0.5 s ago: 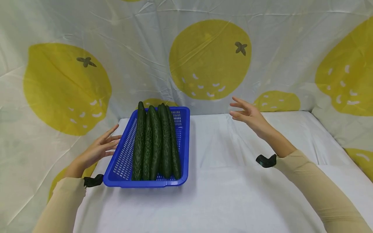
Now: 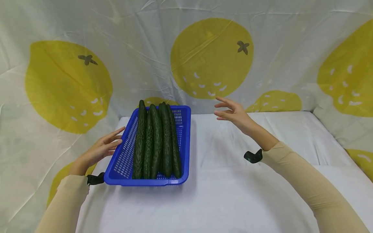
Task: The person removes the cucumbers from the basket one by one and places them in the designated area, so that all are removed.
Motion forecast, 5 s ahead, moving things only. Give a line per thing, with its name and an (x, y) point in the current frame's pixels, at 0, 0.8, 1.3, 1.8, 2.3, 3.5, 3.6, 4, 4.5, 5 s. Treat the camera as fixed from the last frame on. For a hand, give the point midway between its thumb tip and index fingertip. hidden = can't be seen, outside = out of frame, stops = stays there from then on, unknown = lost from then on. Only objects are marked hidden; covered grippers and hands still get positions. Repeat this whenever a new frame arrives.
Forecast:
right hand: (213, 105) (186, 108) (170, 107) (162, 109) (161, 113) (158, 123) stops

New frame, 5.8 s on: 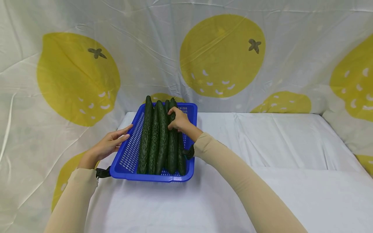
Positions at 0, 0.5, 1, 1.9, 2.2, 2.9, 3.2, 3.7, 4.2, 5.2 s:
dark green cucumber: (173, 137) (174, 136) (174, 136) (180, 129) (182, 127) (197, 117) (203, 120) (212, 130) (214, 138) (214, 147)
right hand: (164, 121) (165, 121) (165, 120) (174, 106) (179, 103) (195, 98) (201, 101) (209, 111) (210, 120) (208, 131)

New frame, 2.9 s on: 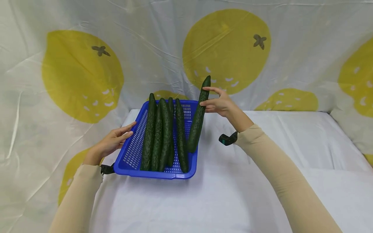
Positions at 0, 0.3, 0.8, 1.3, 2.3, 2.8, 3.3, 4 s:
dark green cucumber: (199, 115) (206, 118) (215, 128) (217, 136) (218, 146) stops
right hand: (198, 96) (204, 99) (212, 109) (213, 118) (211, 129) (211, 130) stops

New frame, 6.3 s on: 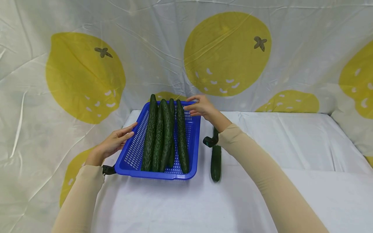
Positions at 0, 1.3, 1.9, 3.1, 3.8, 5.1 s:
dark green cucumber: (182, 137) (182, 137) (182, 137) (180, 135) (182, 130) (200, 125)
right hand: (181, 105) (173, 115) (173, 118) (170, 115) (176, 107) (203, 98)

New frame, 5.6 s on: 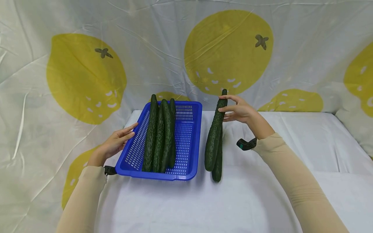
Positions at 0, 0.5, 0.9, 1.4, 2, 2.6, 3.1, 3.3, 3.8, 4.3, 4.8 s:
dark green cucumber: (216, 131) (227, 137) (230, 143) (232, 146) stops
right hand: (217, 103) (225, 112) (228, 118) (229, 122) (227, 123) (226, 125) (226, 125) (228, 123) (231, 122) (230, 113) (215, 102)

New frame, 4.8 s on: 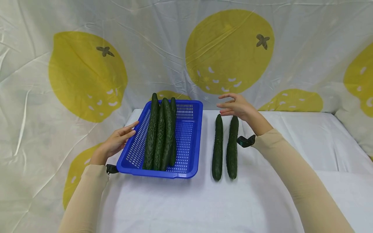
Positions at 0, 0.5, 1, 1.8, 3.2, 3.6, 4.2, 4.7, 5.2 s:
dark green cucumber: (168, 134) (168, 134) (168, 134) (168, 134) (169, 134) (169, 135) (171, 131) (176, 127) (186, 122)
right hand: (216, 101) (195, 101) (175, 108) (164, 118) (162, 123) (162, 122) (165, 118) (171, 111) (182, 106)

